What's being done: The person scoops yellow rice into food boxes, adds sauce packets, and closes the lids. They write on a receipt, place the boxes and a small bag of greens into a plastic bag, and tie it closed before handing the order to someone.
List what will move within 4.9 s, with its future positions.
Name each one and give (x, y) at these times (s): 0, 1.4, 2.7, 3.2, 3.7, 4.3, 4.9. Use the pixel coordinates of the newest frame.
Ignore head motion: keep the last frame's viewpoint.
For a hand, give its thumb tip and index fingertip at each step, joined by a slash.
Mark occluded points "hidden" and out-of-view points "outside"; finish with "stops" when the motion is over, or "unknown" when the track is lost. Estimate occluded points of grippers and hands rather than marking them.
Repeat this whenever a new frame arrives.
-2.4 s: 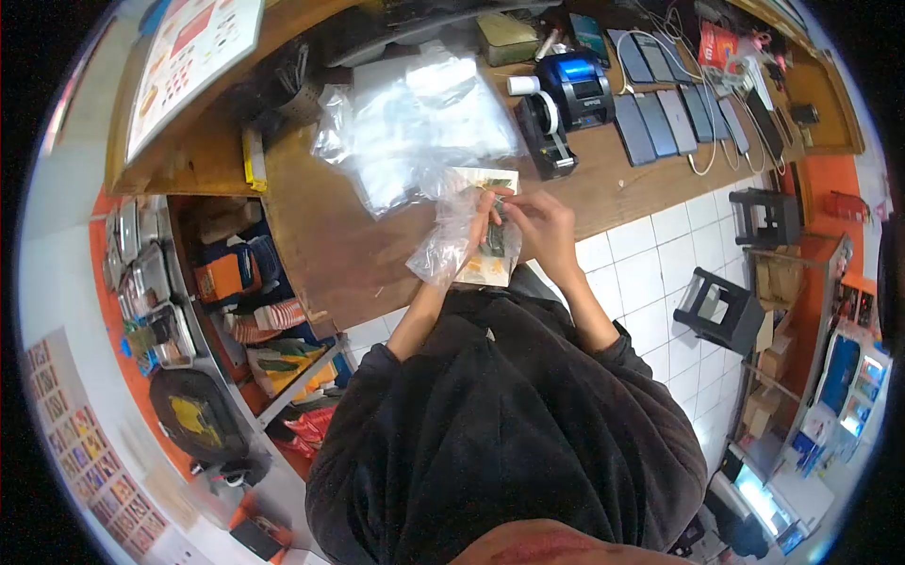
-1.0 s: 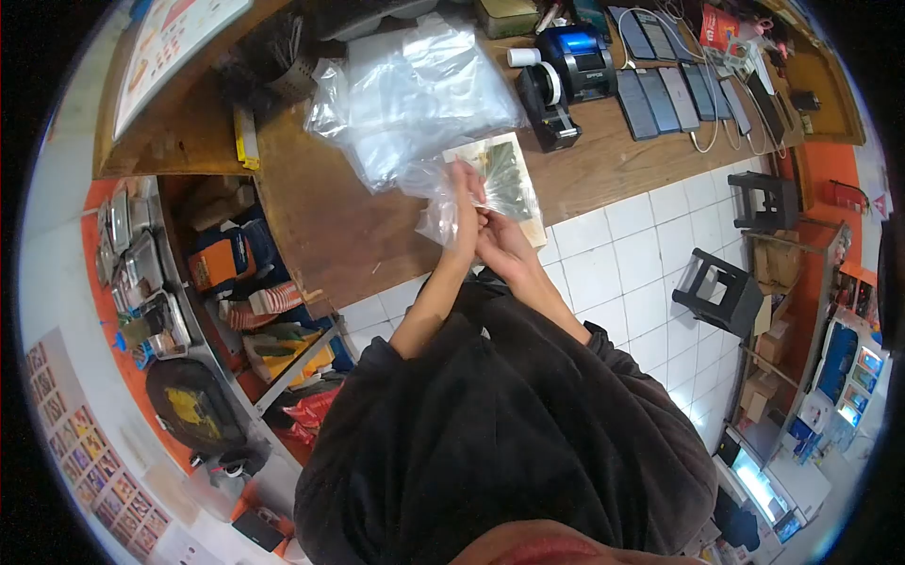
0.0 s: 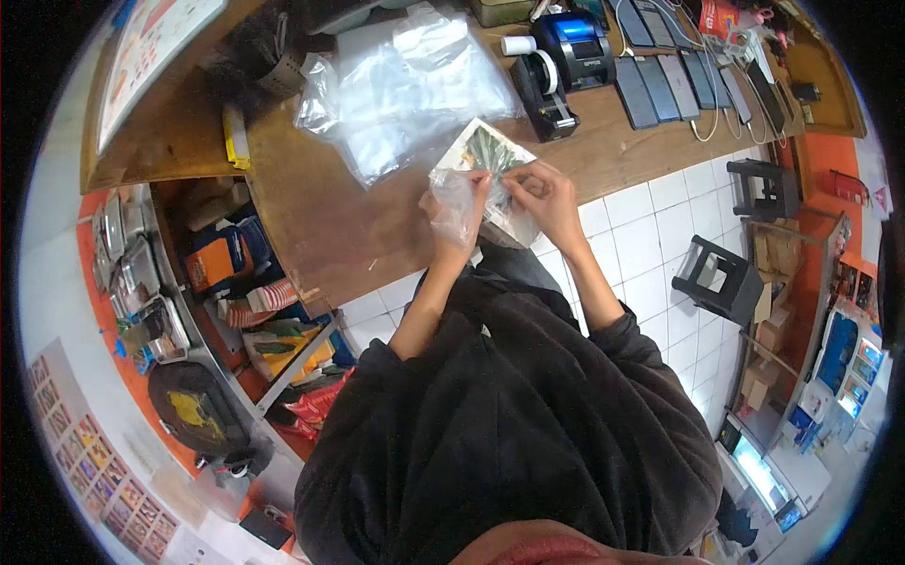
clear plastic bag with food boxes: (488, 184) (495, 181) (425, 192) stops
white printed receipt: hidden hidden outside outside (579, 164) (566, 175) (565, 167)
left hand: (489, 183)/(483, 179) (494, 203)/(491, 179) (437, 75)/(405, 75) outside (571, 162)/(561, 160) (571, 156)/(568, 158) (540, 158)/(536, 158)
right hand: (510, 183)/(512, 180) (502, 162)/(504, 155) unknown

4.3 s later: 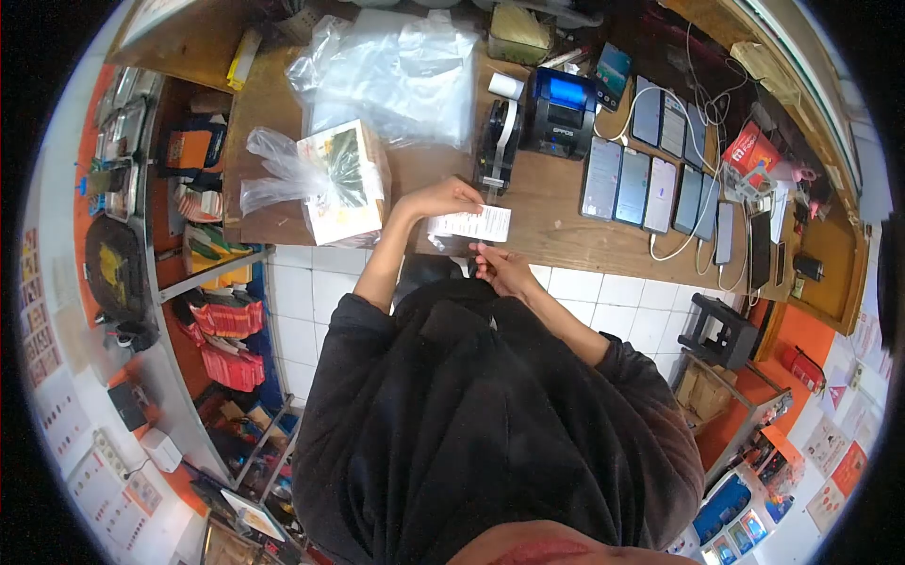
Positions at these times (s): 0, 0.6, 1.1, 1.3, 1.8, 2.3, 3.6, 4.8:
clear plastic bag with food boxes: (341, 184) (341, 184) (343, 181) (349, 180) (343, 184) (342, 185) (291, 205) (298, 201)
white printed receipt: (470, 225) (458, 217) (340, 215) (349, 213) (345, 214) (344, 211) (302, 226) (315, 228)
white marker pen: (563, 58) (563, 58) (563, 58) (563, 58) (563, 58) (557, 60) (437, 236) (396, 210)
red marker cap: hidden hidden hidden hidden hidden hidden (359, 283) (310, 194)
left hand: (481, 210)/(483, 211) (430, 198)/(434, 196) (313, 232)/(301, 219) (310, 234)/(313, 213) (309, 226)/(312, 204) (307, 223)/(309, 207) (367, 292)/(365, 285) (301, 201)/(318, 196)
right hand: (480, 243)/(470, 249) (467, 240)/(470, 220) (366, 225)/(365, 180) (372, 223)/(375, 184) (377, 224)/(380, 186) (568, 48)/(569, 46) (369, 256)/(369, 260) (346, 231)/(340, 218)

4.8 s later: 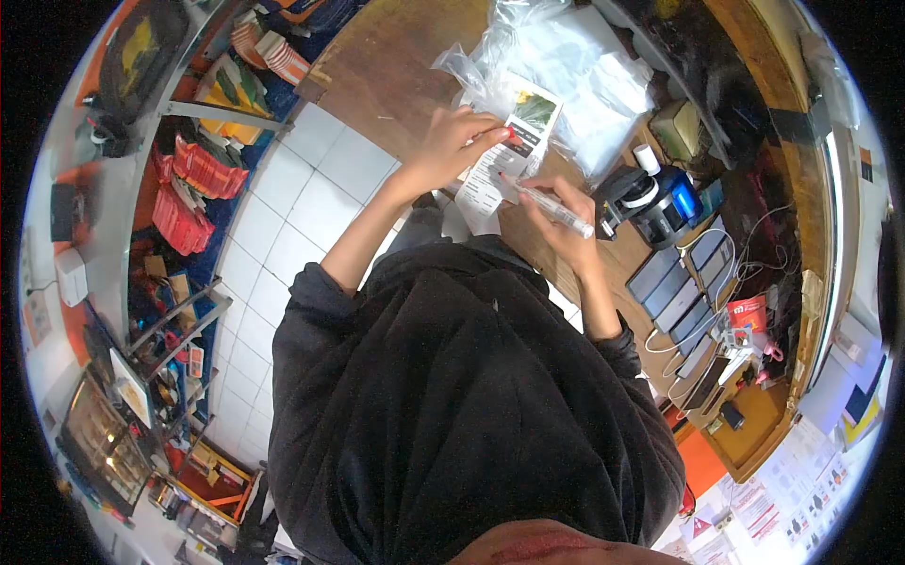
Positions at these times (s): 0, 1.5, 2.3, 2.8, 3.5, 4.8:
clear plastic bag with food boxes: (509, 137) (506, 136) (523, 134) (512, 138) (705, 296) (867, 336)
white printed receipt: (496, 172) (495, 169) (512, 161) (512, 161) (636, 315) hidden
white marker pen: (552, 206) (572, 203) (598, 222) (724, 158) hidden hidden
red marker cap: (511, 136) (507, 133) (519, 209) (708, 131) hidden hidden
left hand: (505, 136)/(509, 141) (503, 132)/(511, 139) (523, 220)/(511, 203) (483, 109)/(434, 66) (734, 293)/(810, 239) (827, 130)/(819, 102)
right hand: (525, 199)/(530, 185) (539, 187)/(546, 178) (559, 212)/(562, 207) (708, 141)/(710, 141) (721, 263)/(733, 232) (866, 335)/(869, 345)

